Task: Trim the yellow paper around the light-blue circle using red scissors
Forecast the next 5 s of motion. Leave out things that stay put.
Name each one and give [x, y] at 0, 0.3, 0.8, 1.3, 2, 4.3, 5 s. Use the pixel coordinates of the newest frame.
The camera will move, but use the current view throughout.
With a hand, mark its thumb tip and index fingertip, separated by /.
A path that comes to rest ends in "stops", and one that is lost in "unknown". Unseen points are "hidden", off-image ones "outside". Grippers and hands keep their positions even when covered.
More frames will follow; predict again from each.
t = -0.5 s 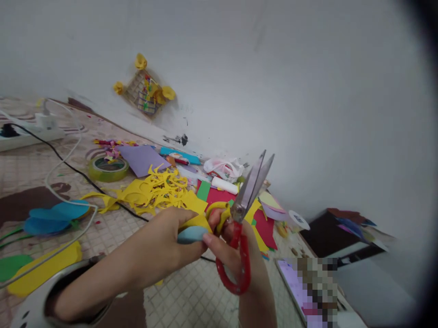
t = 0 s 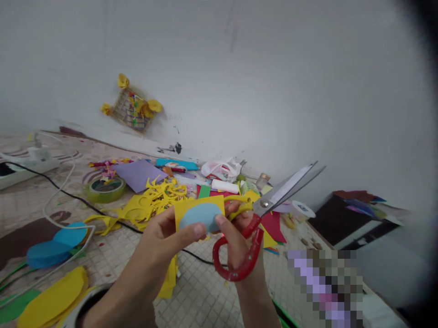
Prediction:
red-handled scissors: [257, 211] [245, 214] [193, 238] [190, 239] [193, 238] [206, 236] [208, 236]
yellow paper with light-blue circle template: [200, 217] [189, 219] [141, 204] [143, 205] [146, 205] [157, 212] [158, 212]
left hand: [214, 223]/[208, 215] [213, 218]/[210, 217] [168, 201]/[164, 200] [178, 182]/[175, 182] [172, 199]/[171, 203] [173, 213]/[176, 227] [174, 217]/[168, 223]
right hand: [217, 210]/[227, 212] [206, 219]/[217, 221] [170, 292]/[169, 247] [167, 302]/[167, 249] [172, 285]/[175, 244] [196, 280]/[193, 242] [200, 275]/[196, 235]

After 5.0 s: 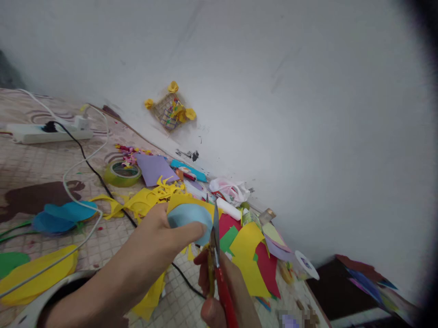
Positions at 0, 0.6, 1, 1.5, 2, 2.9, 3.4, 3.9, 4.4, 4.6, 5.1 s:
red-handled scissors: [216, 261] [217, 260] [218, 259] [219, 258] [283, 256] [204, 263] [208, 268] stops
yellow paper with light-blue circle template: [190, 220] [190, 219] [190, 219] [191, 220] [210, 253] [167, 188] [182, 207] [188, 215] stops
left hand: [204, 230]/[197, 235] [207, 228]/[194, 233] [207, 227]/[191, 234] [211, 228]/[194, 243] [221, 264]/[208, 273] [193, 195]/[180, 208] [211, 215]/[200, 225] [218, 230]/[208, 241] [218, 237]/[208, 250] [222, 231]/[210, 245] [219, 228]/[209, 235]
right hand: [205, 306]/[200, 254] [206, 303]/[200, 262] [209, 299]/[205, 261] [212, 308]/[205, 272] [246, 280]/[247, 262] [193, 313]/[175, 273] [195, 320]/[182, 266] [193, 316]/[186, 263] [197, 317]/[183, 268] [199, 318]/[181, 270] [196, 317]/[182, 273]

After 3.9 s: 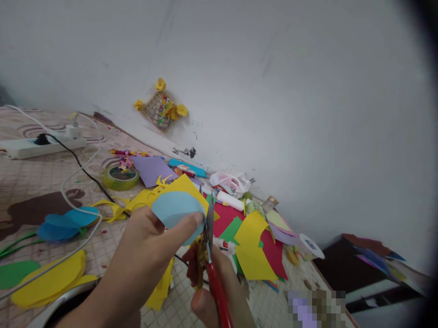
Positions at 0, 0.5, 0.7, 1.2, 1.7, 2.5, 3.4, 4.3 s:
red-handled scissors: [209, 257] [210, 257] [210, 257] [210, 257] [211, 257] [213, 254] [215, 256] [218, 258]
left hand: [210, 221]/[201, 232] [210, 227]/[200, 241] [213, 221]/[202, 236] [211, 218]/[201, 226] [209, 216]/[200, 228] [206, 215]/[194, 228] [215, 235]/[201, 251] [211, 227]/[200, 241]
right hand: [191, 302]/[186, 255] [192, 303]/[183, 260] [194, 303]/[181, 262] [194, 303]/[183, 265] [195, 296]/[199, 246] [202, 291]/[199, 269] [196, 279]/[191, 265] [219, 314]/[199, 271]

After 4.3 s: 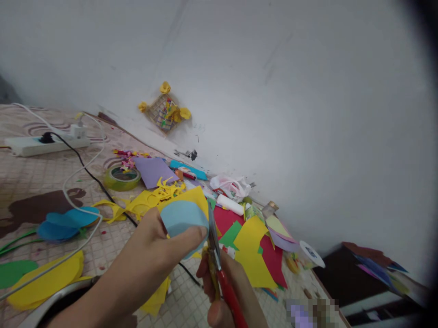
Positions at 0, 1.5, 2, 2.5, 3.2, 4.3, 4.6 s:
red-handled scissors: [218, 264] [228, 273] [254, 242] [226, 259] [204, 268] [214, 266] [215, 267]
yellow paper with light-blue circle template: [185, 220] [176, 211] [215, 269] [187, 216] [166, 198] [186, 225] [187, 226]
left hand: [213, 233]/[202, 246] [201, 219]/[192, 226] [222, 289]/[218, 294] [206, 215]/[198, 227] [189, 195]/[184, 203] [214, 227]/[198, 249] [215, 232]/[200, 249]
right hand: [218, 323]/[198, 276] outside/[217, 275] [218, 262]/[225, 253] [214, 290]/[201, 264] [183, 290]/[184, 277] [213, 310]/[195, 279] [214, 322]/[198, 262]

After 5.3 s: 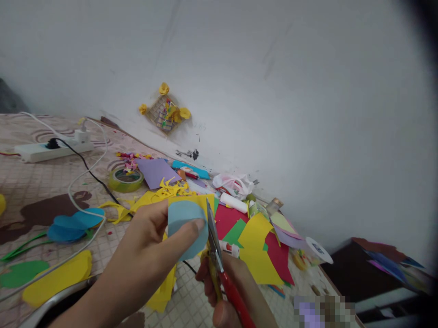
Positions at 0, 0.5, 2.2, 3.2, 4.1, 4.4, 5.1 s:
red-handled scissors: [220, 265] [220, 266] [222, 265] [253, 245] [215, 264] stops
yellow paper with light-blue circle template: [188, 225] [189, 225] [185, 226] [207, 245] [177, 219] [185, 230] [184, 230]
left hand: [212, 227]/[195, 246] [213, 235]/[185, 248] [203, 230]/[190, 232] [220, 235]/[212, 247] [197, 211]/[192, 218] [206, 222]/[192, 238] [208, 234]/[197, 243]
right hand: [214, 314]/[196, 279] [226, 322]/[198, 272] [236, 322]/[215, 270] [219, 268]/[219, 250] [207, 295]/[198, 277] [210, 301]/[197, 266] [217, 301]/[199, 275]

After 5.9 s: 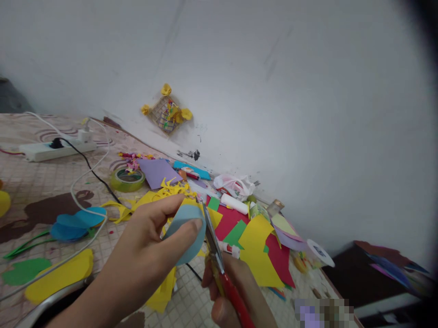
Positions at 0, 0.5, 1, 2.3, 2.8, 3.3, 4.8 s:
red-handled scissors: [220, 265] [220, 266] hidden [226, 272] [226, 270] [226, 268] [205, 261]
yellow paper with light-blue circle template: [185, 231] [185, 232] [185, 235] hidden [181, 244] [181, 243] hidden
left hand: [204, 218]/[196, 241] [209, 226]/[199, 241] [208, 244]/[209, 234] unknown

